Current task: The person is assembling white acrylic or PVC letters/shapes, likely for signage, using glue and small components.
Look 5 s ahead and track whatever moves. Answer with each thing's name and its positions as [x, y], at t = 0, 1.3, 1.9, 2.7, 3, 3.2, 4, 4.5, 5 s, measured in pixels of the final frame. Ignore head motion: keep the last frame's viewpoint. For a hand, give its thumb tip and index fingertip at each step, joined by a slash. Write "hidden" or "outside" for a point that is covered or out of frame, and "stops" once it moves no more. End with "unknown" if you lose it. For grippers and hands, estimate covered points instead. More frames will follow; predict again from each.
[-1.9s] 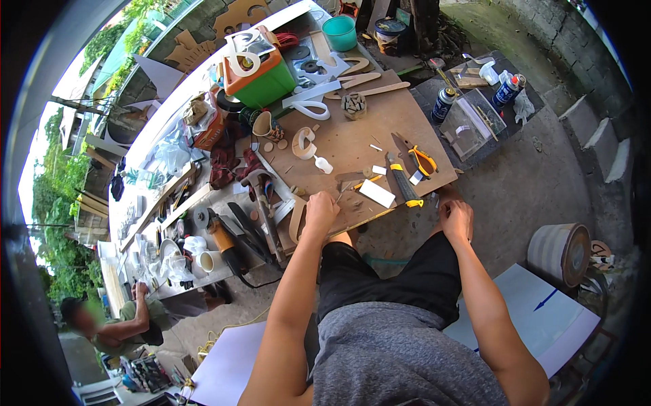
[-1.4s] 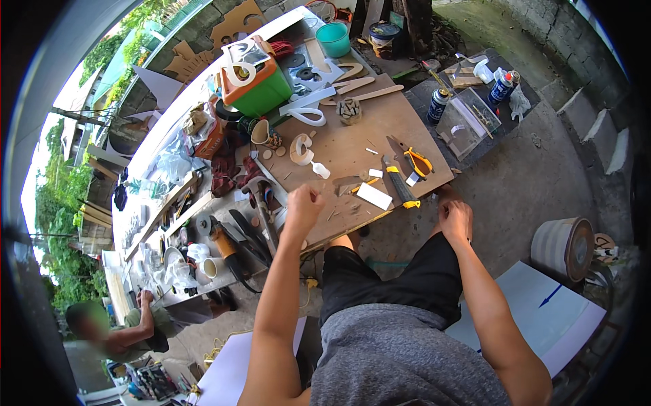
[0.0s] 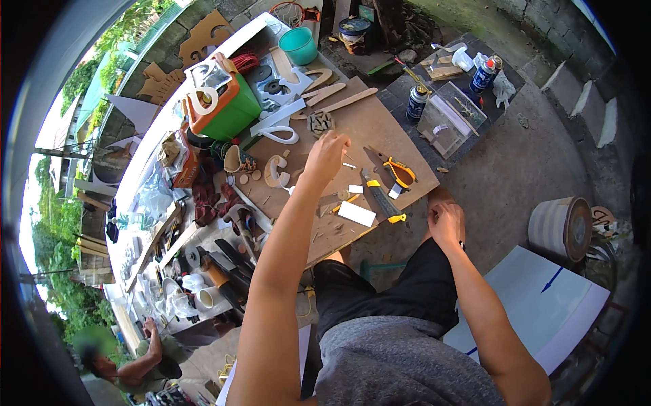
left hand: [343, 152]/[344, 145] [326, 207]/[322, 205] [328, 206]/[323, 205] [327, 207]/[322, 206] [325, 209]/[321, 207] [311, 218]/[305, 217] [316, 222]/[312, 222] [331, 191]/[336, 185] [332, 193]/[331, 188]

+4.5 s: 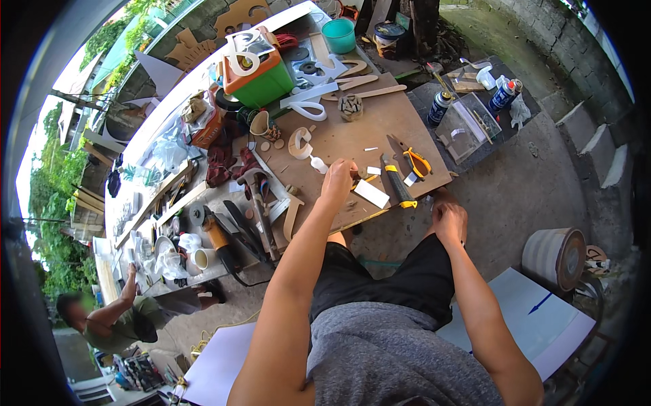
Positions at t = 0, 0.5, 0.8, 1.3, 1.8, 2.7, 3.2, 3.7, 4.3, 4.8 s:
left hand: [348, 172]/[354, 168] [348, 176]/[348, 170] [335, 182]/[331, 179] [251, 122]/[245, 122] [285, 168]/[281, 165] [270, 160]/[266, 160] [249, 130]/[246, 134] [263, 159]/[255, 151] [313, 246]/[301, 236] [301, 221]/[293, 210]

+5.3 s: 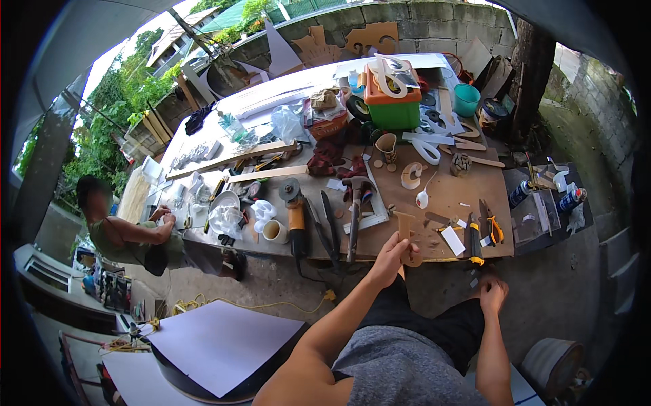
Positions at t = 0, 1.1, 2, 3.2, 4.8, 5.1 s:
white J-shaped acrylic letter with brown backing paper: [406, 235] [413, 238] [409, 237] [473, 273] stops
left hand: [406, 239]/[413, 234] [405, 233]/[415, 224] [402, 232]/[411, 222] [460, 290]/[473, 260] [459, 293]/[475, 263] [457, 294]/[472, 265]
right hand: [485, 285]/[488, 282] [485, 286]/[488, 286] [485, 285]/[488, 285] [479, 269]/[484, 263] [479, 276]/[484, 268] [477, 275]/[483, 267]

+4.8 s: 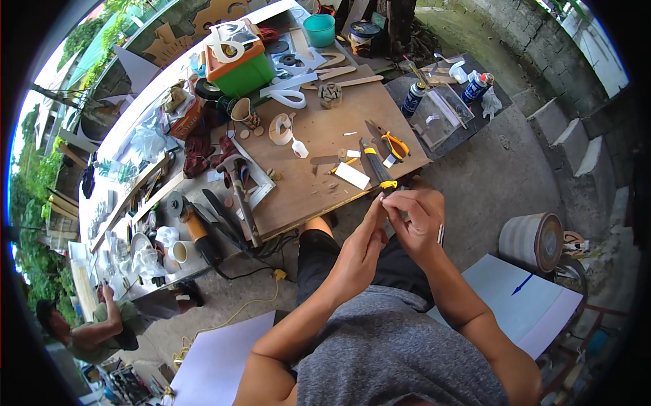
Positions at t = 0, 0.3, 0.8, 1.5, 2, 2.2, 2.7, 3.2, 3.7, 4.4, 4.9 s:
white J-shaped acrylic letter with brown backing paper: [380, 211] [377, 211] [379, 213] [377, 216] [375, 215] [359, 224] [332, 244] [332, 244] [332, 245] [331, 246] [333, 219]
left hand: [376, 233]/[378, 195] [373, 236]/[376, 198] [375, 238]/[377, 198] [374, 239]/[375, 200] [372, 238]/[373, 204] [358, 238]/[357, 211] [333, 251]/[330, 236] [333, 252]/[332, 238] unknown
right hand: [390, 206]/[389, 197] [387, 207]/[387, 197] [388, 210]/[388, 202] [386, 212]/[385, 204] [382, 210]/[386, 200] [406, 172]/[412, 156] [430, 91]/[437, 72] [434, 91]/[437, 78] [434, 94]/[438, 81] [435, 93]/[438, 81] [425, 96]/[429, 85]

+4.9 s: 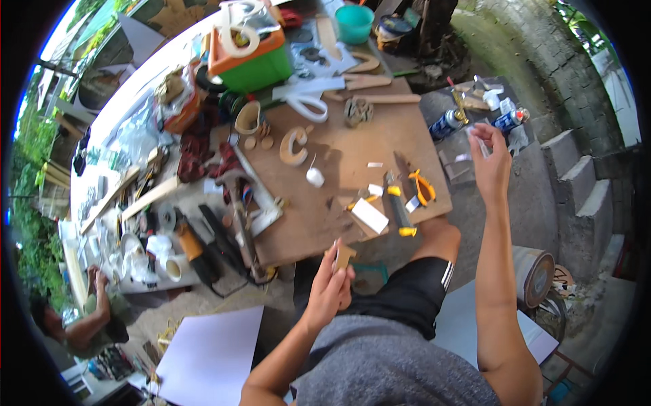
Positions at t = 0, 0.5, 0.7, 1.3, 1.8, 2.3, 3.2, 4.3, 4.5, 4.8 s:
white J-shaped acrylic letter with brown backing paper: [343, 261] [375, 284] [384, 291] [400, 298] [403, 299] [389, 297] [374, 290] [307, 274] [336, 287] [346, 287]
small metal cutter blade: [483, 148] [387, 277] [395, 284] [408, 294] hidden hidden hidden hidden [356, 309] hidden
left hand: [343, 272]/[337, 242] [372, 299]/[370, 260] [377, 311]/[380, 268] [387, 318]/[399, 277] [388, 316]/[406, 281] [382, 313]/[389, 279] [361, 298]/[373, 273] [303, 265]/[314, 238] [327, 275]/[339, 247] [340, 278]/[351, 252]
right hand: [469, 141]/[476, 129] [389, 278]/[391, 274] [394, 287]/[398, 284] [412, 293]/[418, 295] [413, 288]/[421, 294] [405, 298]/[413, 303] [388, 308]/[395, 306] [372, 345]/[377, 345] [359, 328]/[366, 326] [353, 322]/[355, 319]

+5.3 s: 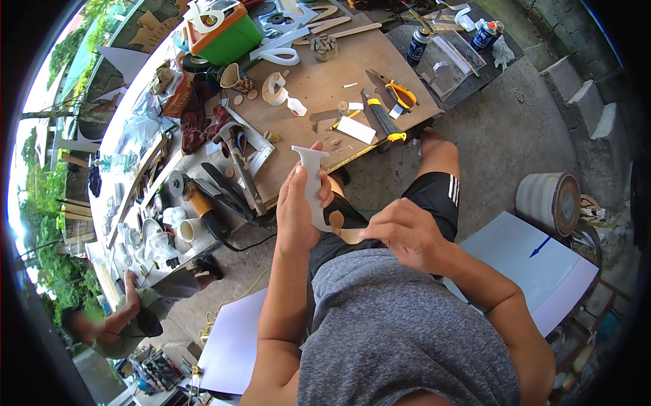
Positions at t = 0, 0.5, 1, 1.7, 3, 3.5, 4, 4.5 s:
white J-shaped acrylic letter with brown backing paper: [314, 193] [326, 196] [328, 200] [335, 199] [336, 206] [340, 206] stops
left hand: [304, 166]/[320, 147] [314, 172]/[324, 152] [318, 176]/[327, 159] [325, 177]/[335, 159] [323, 180]/[339, 161] [324, 192]/[338, 161] [334, 202]/[345, 167] [331, 203]/[346, 168]
right hand: [379, 240]/[367, 233] [355, 239]/[358, 219] [357, 240]/[360, 224] [363, 237]/[362, 225] [365, 235]/[365, 222] [365, 229]/[363, 219] [367, 232]/[364, 222] [367, 235]/[367, 222]

